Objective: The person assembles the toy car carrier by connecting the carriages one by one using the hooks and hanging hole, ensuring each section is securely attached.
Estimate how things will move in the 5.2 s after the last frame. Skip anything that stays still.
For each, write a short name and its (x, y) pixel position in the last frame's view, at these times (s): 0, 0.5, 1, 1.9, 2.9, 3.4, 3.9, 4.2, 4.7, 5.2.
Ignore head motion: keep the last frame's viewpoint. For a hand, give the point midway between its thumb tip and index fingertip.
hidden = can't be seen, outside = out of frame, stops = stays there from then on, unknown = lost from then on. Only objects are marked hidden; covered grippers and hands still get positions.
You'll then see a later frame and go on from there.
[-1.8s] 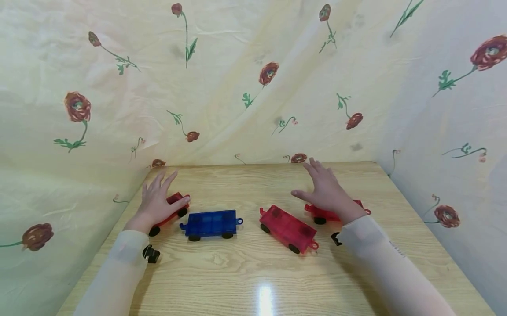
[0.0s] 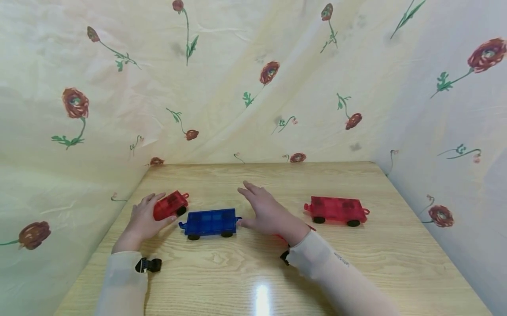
blue toy train carriage: (212, 222) (212, 222) (211, 223) (214, 223) (220, 216) (222, 213) stops
left hand: (178, 205) (178, 207) (181, 206) (179, 210) (182, 206) (187, 209) (190, 213) stops
right hand: (246, 206) (232, 218) (229, 228) (233, 229) (237, 222) (239, 219) stops

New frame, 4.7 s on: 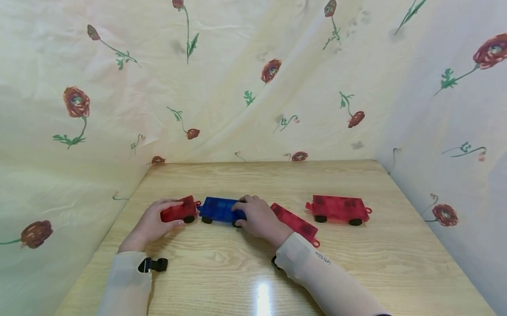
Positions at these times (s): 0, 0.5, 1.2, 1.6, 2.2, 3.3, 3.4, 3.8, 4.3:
left hand: (191, 213) (190, 214) (189, 215) (192, 212) (220, 204) (248, 216) (248, 216) stops
right hand: (241, 217) (242, 217) (242, 217) (242, 217) (261, 214) (297, 231) stops

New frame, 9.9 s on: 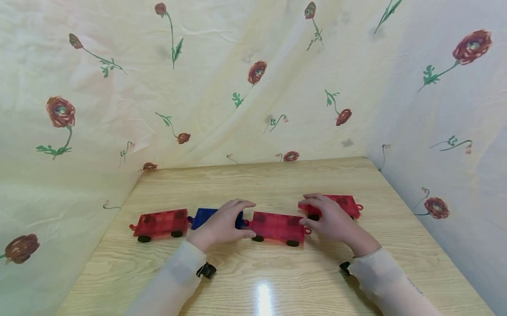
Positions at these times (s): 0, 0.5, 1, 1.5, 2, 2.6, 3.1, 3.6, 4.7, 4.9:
red toy train carriage: (278, 227) (278, 228) (278, 227) (273, 222) (274, 219) (274, 213) stops
left hand: (264, 219) (283, 226) (290, 228) (286, 223) (287, 220) (286, 213) stops
right hand: (308, 213) (318, 209) (323, 209) (324, 211) stops

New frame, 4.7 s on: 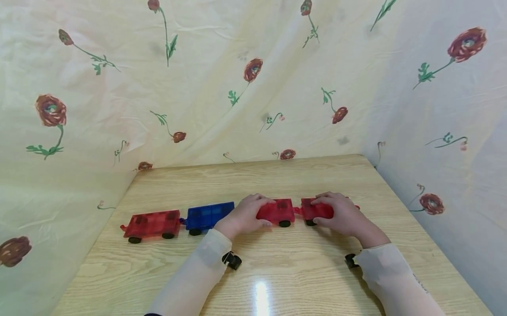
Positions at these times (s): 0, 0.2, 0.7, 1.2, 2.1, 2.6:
left hand: (282, 213) (282, 213) (282, 213) (271, 213) (228, 217) (225, 220)

